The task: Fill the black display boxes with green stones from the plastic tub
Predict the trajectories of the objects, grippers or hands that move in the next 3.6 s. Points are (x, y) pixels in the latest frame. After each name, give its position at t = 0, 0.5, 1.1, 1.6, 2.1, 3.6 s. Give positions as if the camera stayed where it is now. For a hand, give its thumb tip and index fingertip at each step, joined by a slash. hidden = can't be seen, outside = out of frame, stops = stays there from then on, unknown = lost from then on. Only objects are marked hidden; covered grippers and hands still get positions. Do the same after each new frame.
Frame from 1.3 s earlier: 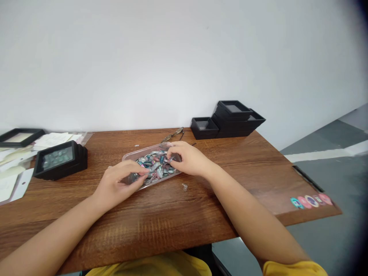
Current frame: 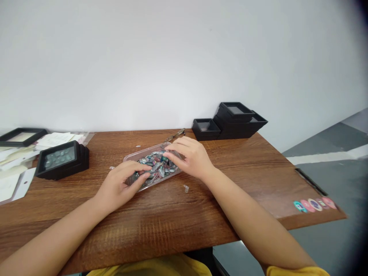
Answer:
left hand: (146, 175)/(150, 169) (144, 174)/(151, 171) (146, 177)/(147, 177) (146, 177)/(148, 177) (145, 176)/(151, 173) (146, 177)/(151, 175)
right hand: (165, 153)/(165, 152) (170, 150)/(168, 149) (172, 151)/(170, 145) (174, 149)/(171, 151) (172, 148)/(172, 153) (170, 151)/(167, 153)

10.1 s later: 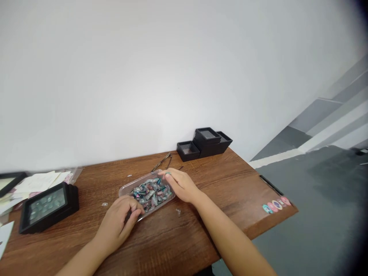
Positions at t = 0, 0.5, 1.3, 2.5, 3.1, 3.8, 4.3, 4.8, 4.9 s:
small green stone: (168, 173) (186, 171) (193, 171) (175, 181) (173, 183) (172, 187) (172, 187) (176, 183) (178, 183)
left hand: (137, 209)/(135, 215) (141, 210)/(137, 212) (141, 210)/(136, 213) (135, 207)/(133, 205) (136, 208)/(135, 204) (137, 208)/(136, 209) stops
right hand: (166, 175)/(158, 175) (187, 171)/(183, 176) (195, 170)/(193, 174) (176, 179)/(175, 181) (173, 183)/(173, 185) (172, 187)/(172, 191) (172, 188)/(172, 191) (178, 184)/(177, 187) (178, 184)/(178, 187)

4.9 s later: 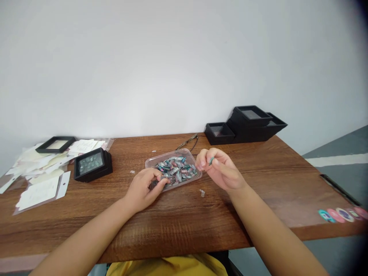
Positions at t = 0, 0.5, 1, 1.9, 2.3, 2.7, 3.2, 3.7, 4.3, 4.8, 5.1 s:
black hinged display box: (220, 130) (220, 130) (220, 130) (220, 130) (218, 130) (214, 136) (171, 172) (167, 172) (168, 177) (168, 169) (176, 160)
small green stone: (211, 160) (213, 162) (206, 167) hidden hidden hidden hidden hidden hidden hidden hidden
left hand: (164, 180)/(160, 182) (165, 180)/(162, 180) (170, 183)/(167, 182) (171, 185)/(174, 180) (170, 185)/(173, 177) (171, 185)/(173, 177) (180, 212)/(170, 179) (173, 210)/(165, 169) (174, 215)/(170, 182) (166, 201)/(168, 178) (146, 173)/(150, 164)
right hand: (213, 161)/(210, 165) (215, 160)/(213, 166) (205, 165)/(206, 170) (183, 170)/(183, 170) (215, 137)/(218, 131) (220, 139)/(216, 135) (167, 178)/(172, 176) (167, 179)/(165, 172) (168, 196)/(164, 186) (166, 189)/(160, 185) (183, 179)/(185, 180)

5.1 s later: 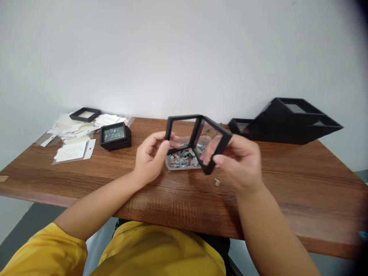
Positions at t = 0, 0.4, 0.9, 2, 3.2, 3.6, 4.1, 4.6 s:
black hinged display box: (198, 142) (211, 143) (212, 131) (195, 188) (201, 188) (201, 188) (199, 181) (200, 180)
small green stone: hidden hidden hidden hidden (194, 155) (192, 156) (212, 136) (237, 126)
left hand: (171, 144)/(175, 138) (188, 161)/(183, 159) (187, 159)/(187, 157) (195, 217)/(194, 218) (197, 236)/(216, 215) (197, 236)/(216, 215) (197, 236)/(215, 209) (197, 236)/(215, 208)
right hand: (211, 154)/(212, 155) (252, 125)/(244, 135) (240, 125)/(239, 120) (211, 191)/(211, 186) (199, 155)/(200, 155) (196, 155)/(192, 154) (208, 140)/(213, 139) (234, 127)/(238, 131)

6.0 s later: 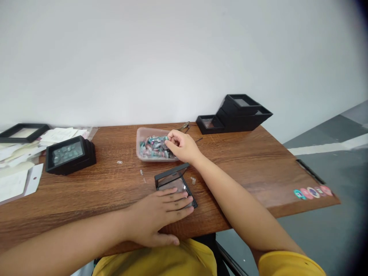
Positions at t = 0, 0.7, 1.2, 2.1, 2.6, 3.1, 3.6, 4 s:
clear plastic tub of stones: (159, 146) (161, 137) stops
black hinged display box: (175, 184) (173, 183) (169, 177) stops
small green stone: (167, 139) (163, 120) (203, 159) (170, 186) (168, 191) (169, 191) (169, 192) (173, 197)
left hand: (181, 248)/(195, 209) (179, 236)/(194, 209) (177, 219)/(188, 214) (176, 219)/(179, 217) stops
right hand: (166, 142)/(170, 144) (163, 124)/(166, 125) (199, 163)/(203, 164) (174, 187)/(180, 194) (173, 187)/(179, 195) (172, 192)/(170, 190) (173, 187)/(170, 193) (176, 189)/(168, 190)

